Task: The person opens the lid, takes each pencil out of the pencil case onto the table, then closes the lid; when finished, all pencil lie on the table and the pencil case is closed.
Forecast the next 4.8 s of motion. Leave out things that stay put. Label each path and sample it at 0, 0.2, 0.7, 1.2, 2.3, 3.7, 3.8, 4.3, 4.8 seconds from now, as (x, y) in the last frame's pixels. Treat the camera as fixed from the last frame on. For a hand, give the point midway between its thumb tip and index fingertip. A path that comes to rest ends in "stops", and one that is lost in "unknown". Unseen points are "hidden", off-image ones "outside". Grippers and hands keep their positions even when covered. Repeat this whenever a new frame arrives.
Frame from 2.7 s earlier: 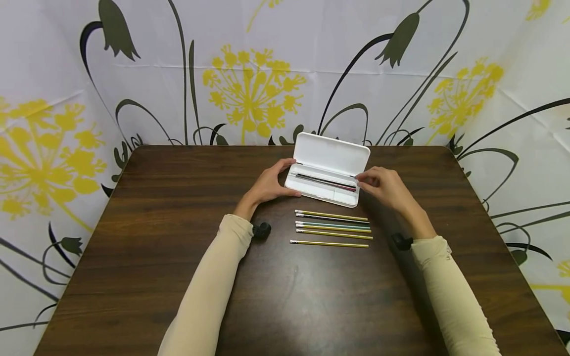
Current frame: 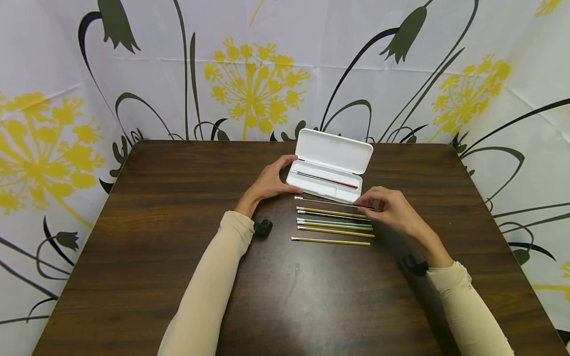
dark pencil with white eraser: (330, 203) (333, 207) (333, 216) stops
red pencil: (327, 180) (327, 180) (327, 180) (327, 180) (327, 180) (330, 182) (334, 184) (327, 204) (331, 212)
right hand: (347, 207) (350, 213) (350, 218) (349, 221) (339, 169) (346, 189) (346, 191) (341, 210) (343, 218)

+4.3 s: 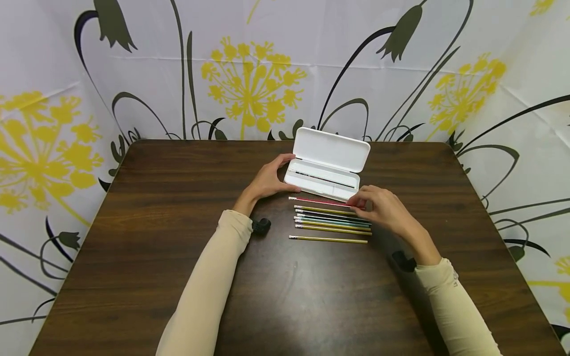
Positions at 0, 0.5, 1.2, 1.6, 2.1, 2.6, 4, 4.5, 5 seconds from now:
red pencil: (324, 203) (328, 211) stops
black striped pencil: (323, 179) (323, 179) (323, 179) (323, 179) (324, 179) (324, 179) (329, 233) stops
right hand: (339, 208) (341, 217) (341, 213) (336, 184) (332, 184) (332, 185) (346, 237) (344, 234) (340, 183)

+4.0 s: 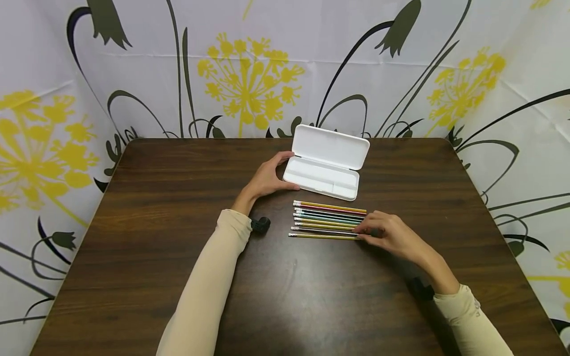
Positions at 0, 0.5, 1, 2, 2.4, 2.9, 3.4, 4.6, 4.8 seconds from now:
red pencil: hidden hidden hidden (323, 177) (323, 177) (324, 175) (330, 173) (327, 208) (325, 228)
right hand: (345, 235) (343, 232) (339, 180) (331, 182) (329, 180) (335, 180) (344, 180) (350, 215) (347, 231)

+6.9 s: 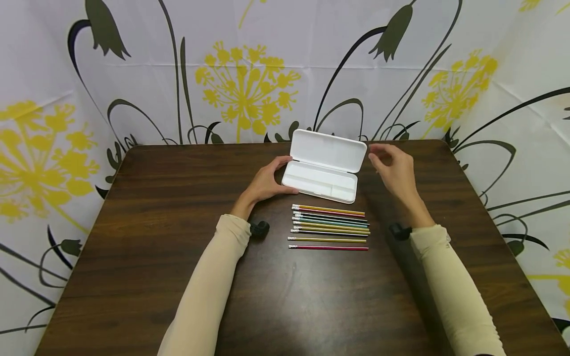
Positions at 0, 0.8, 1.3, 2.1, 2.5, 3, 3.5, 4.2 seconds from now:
white pencil case with hinged lid: (324, 166) (323, 167) (320, 178) stops
right hand: (358, 153) (351, 146) (337, 191) (334, 196) (334, 196) (334, 193) (344, 191) (338, 195)

